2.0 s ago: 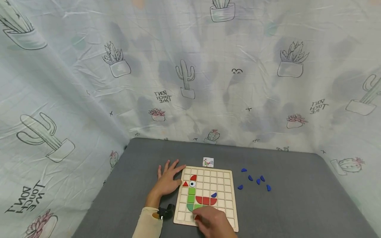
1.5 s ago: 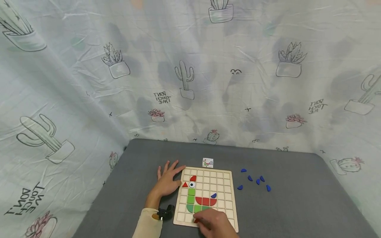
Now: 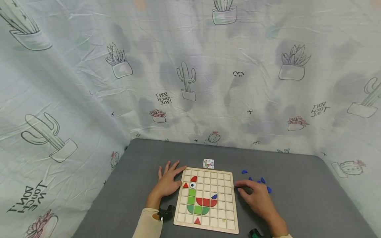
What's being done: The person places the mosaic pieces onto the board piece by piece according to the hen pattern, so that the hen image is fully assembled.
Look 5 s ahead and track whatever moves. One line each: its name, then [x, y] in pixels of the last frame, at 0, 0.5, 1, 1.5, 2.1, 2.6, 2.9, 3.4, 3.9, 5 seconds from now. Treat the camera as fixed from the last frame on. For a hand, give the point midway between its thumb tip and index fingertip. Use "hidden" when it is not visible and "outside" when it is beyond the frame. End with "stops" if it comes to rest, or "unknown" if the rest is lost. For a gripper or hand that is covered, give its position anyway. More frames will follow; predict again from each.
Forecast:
blue semicircle mosaic piece: [238, 187] [222, 191] stops
blue semicircle mosaic piece: [251, 179] [251, 179] [251, 179] [250, 179] [250, 179] [249, 180] [239, 182] [221, 198] stops
right hand: [235, 189] [220, 193] [216, 191] [226, 184] [249, 178] [247, 179] [235, 185] [218, 202] [217, 200] [260, 185]

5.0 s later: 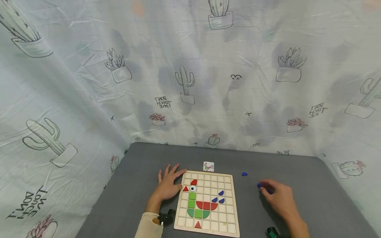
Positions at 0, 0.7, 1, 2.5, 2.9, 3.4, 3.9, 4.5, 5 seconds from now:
blue semicircle mosaic piece: [260, 186] [255, 184] [245, 188] [223, 209] stops
blue semicircle mosaic piece: [263, 182] [263, 182] [263, 182] [263, 182] [264, 181] [264, 181] [259, 179] [245, 182] [227, 192]
right hand: [260, 187] [254, 186] [243, 190] [233, 198] [260, 185] [263, 181] [259, 181] [244, 183] [224, 193]

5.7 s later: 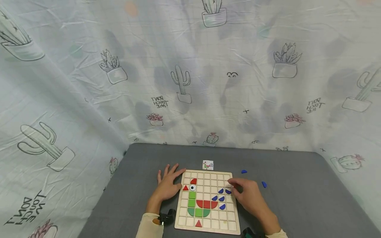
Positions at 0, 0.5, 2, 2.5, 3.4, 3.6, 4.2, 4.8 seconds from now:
blue semicircle mosaic piece: [264, 184] hidden [275, 192] [275, 193] [229, 199] stops
right hand: [229, 187] [261, 185] [273, 193] [274, 195] [225, 199] [225, 200] [242, 182] [241, 170]

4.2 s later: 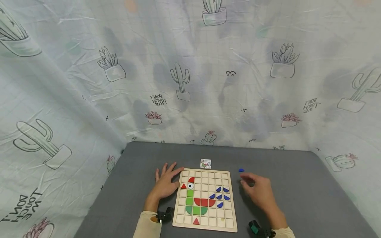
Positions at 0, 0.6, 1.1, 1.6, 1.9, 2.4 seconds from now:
blue semicircle mosaic piece: [241, 170] [240, 169] [237, 173] [235, 195] [229, 203] [226, 204]
right hand: [239, 181] [239, 168] [235, 174] [233, 195] [226, 205] [223, 207]

